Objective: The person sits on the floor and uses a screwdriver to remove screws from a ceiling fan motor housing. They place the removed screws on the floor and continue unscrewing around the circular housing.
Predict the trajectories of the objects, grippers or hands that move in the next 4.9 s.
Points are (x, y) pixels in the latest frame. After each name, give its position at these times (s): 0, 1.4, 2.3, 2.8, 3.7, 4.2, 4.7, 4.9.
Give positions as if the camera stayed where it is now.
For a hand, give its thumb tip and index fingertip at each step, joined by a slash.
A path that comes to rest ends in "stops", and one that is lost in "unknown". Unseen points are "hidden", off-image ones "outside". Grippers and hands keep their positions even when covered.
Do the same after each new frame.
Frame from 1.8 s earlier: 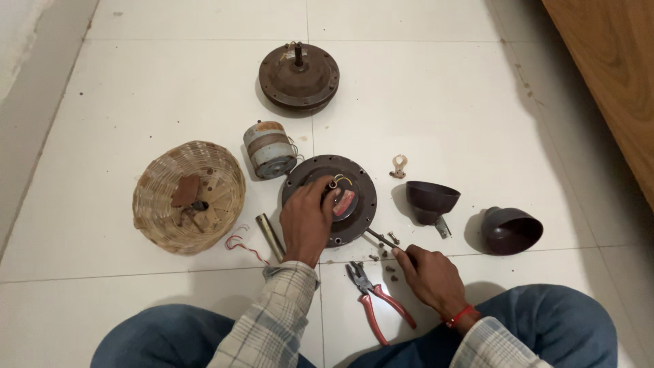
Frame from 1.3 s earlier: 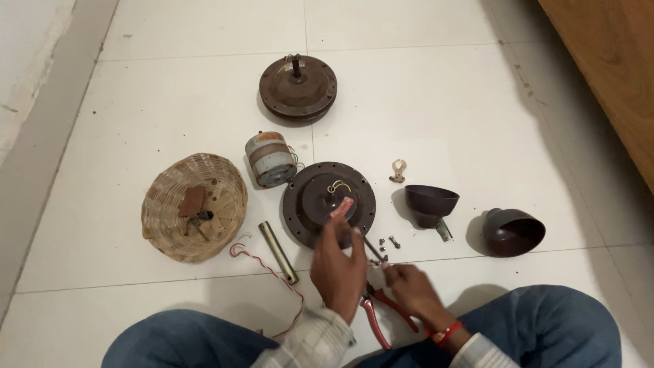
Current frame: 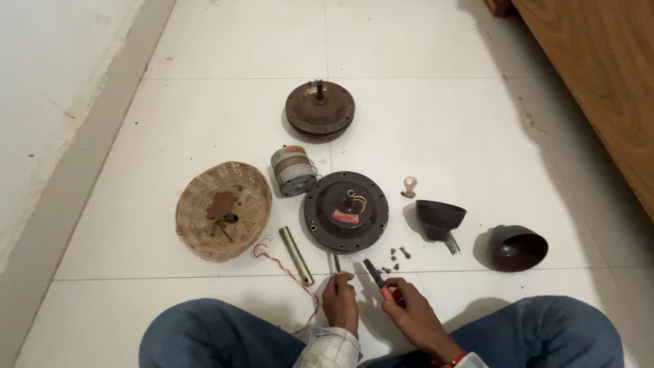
dark metal rod tool: (338, 266) (342, 267) (341, 267) (360, 271) (355, 271) (355, 271) (380, 303) (370, 313)
red-handled pliers: (384, 290) (370, 275) (371, 282) (393, 279) (398, 282) (397, 290) stops
left hand: (343, 274)/(354, 278) (342, 276)/(353, 278) (343, 276)/(351, 278) (360, 285)/(367, 290) (357, 287)/(365, 289) (357, 286)/(366, 289) (389, 300)/(384, 303) (357, 257)/(339, 253)
right hand: (384, 299)/(386, 285) (379, 297)/(367, 257) (379, 300)/(373, 269) (395, 296)/(395, 271) (401, 299)/(401, 275) (402, 304)/(398, 277) (396, 259)/(398, 240) (379, 211)/(394, 200)

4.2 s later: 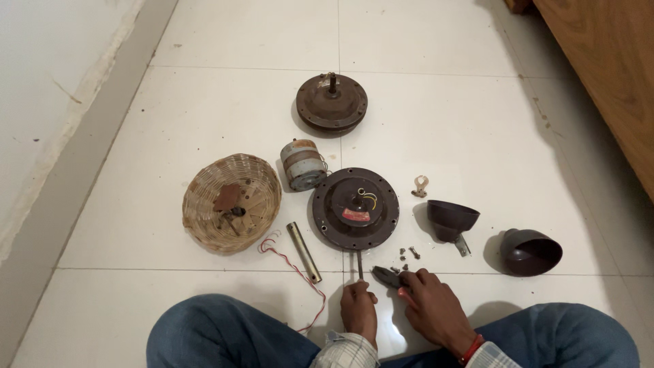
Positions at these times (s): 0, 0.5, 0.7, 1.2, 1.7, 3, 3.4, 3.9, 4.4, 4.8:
dark fan motor housing with red label: (355, 209) (355, 209) (355, 209) (357, 214) (359, 215) (362, 219) stops
dark metal rod tool: (361, 269) (386, 303) (378, 313) stops
left hand: (360, 283)/(369, 287) (393, 299)/(388, 301) (363, 254)/(345, 250) (359, 203)/(329, 205) (363, 200)/(324, 197) (365, 201)/(326, 187) (369, 202)/(315, 196) (370, 201)/(325, 192) (364, 204)/(317, 205) (371, 203)/(322, 199)
right hand: (406, 303)/(403, 277) (403, 258)/(405, 239) (388, 209)/(402, 198) (357, 192)/(395, 198) (360, 196)/(398, 197) (361, 204)/(400, 189) (360, 202)/(401, 189) (366, 200)/(404, 197) (358, 201)/(402, 194) (366, 205)/(404, 184)

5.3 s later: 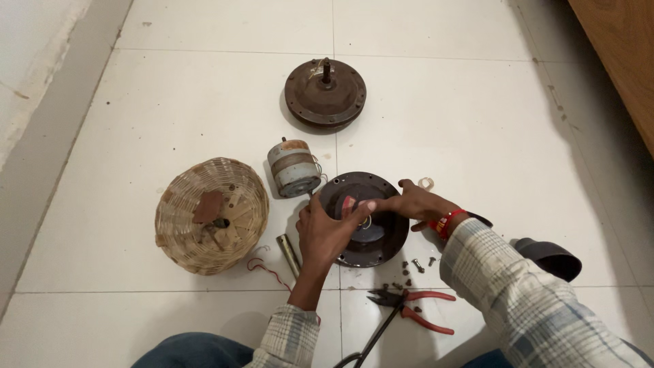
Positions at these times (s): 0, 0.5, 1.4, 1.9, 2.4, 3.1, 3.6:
left hand: (372, 208)/(322, 193) (365, 208)/(326, 191) (366, 207)/(323, 195) (367, 209)/(330, 198) (370, 210)/(335, 198) (369, 212)/(326, 195) (368, 206)/(317, 193)
right hand: (362, 204)/(399, 184) (356, 205)/(398, 180) (358, 209)/(404, 185) (358, 207)/(406, 188) (366, 210)/(405, 194) (368, 211)/(405, 197) (376, 204)/(406, 191)

